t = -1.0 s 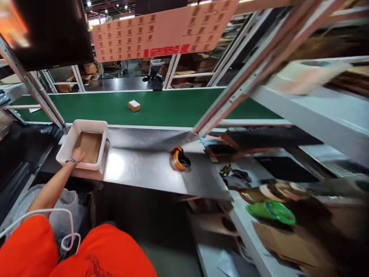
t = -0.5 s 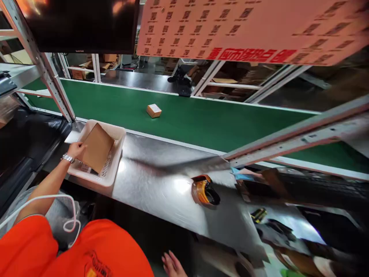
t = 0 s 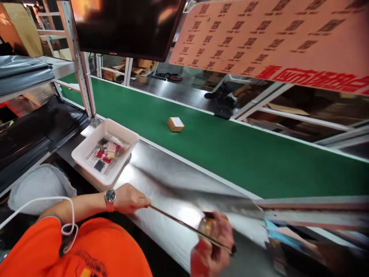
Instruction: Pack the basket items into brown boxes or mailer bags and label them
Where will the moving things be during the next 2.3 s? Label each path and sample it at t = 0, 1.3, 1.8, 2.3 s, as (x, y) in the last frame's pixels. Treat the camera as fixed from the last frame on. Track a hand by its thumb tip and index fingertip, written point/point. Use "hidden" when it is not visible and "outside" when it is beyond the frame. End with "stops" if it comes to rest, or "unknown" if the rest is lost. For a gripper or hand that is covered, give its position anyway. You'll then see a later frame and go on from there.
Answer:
small brown cardboard box: (187, 227) (167, 209) (166, 209) (163, 207)
left hand: (144, 203)/(146, 205) (159, 202)/(154, 185) (161, 209)/(152, 192) (157, 195)/(150, 183)
right hand: (199, 231)/(216, 217) (170, 214)/(175, 209) (180, 212)/(174, 211) (179, 215)/(175, 207)

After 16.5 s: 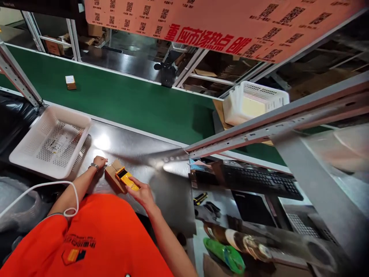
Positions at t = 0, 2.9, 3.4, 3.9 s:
small brown cardboard box: (115, 176) (122, 177) (122, 175) (122, 174)
yellow and black tape dispenser: (127, 181) (156, 183) stops
white shipping label: (61, 140) hidden (102, 166) (130, 188)
right hand: (127, 187)/(128, 178) (118, 173)/(122, 160) (122, 159)/(116, 163) (135, 197)/(128, 196)

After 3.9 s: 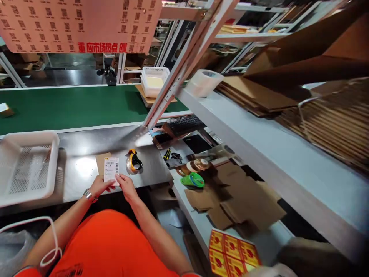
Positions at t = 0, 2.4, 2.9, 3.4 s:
white shipping label: (111, 170) (173, 209) (115, 170) (108, 167)
left hand: (117, 179)/(115, 178) (156, 202)/(160, 201) (108, 188)/(112, 190) (95, 183)/(97, 185)

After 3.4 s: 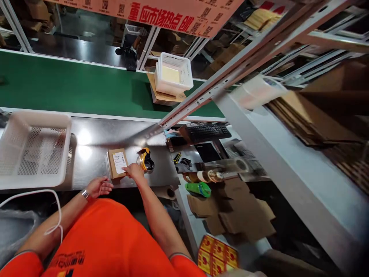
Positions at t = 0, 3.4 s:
white perforated plastic basket: (35, 148) (166, 243)
left hand: (107, 178)/(108, 180) (129, 202)/(132, 202)
right hand: (123, 168)/(127, 172) (146, 258)/(145, 260)

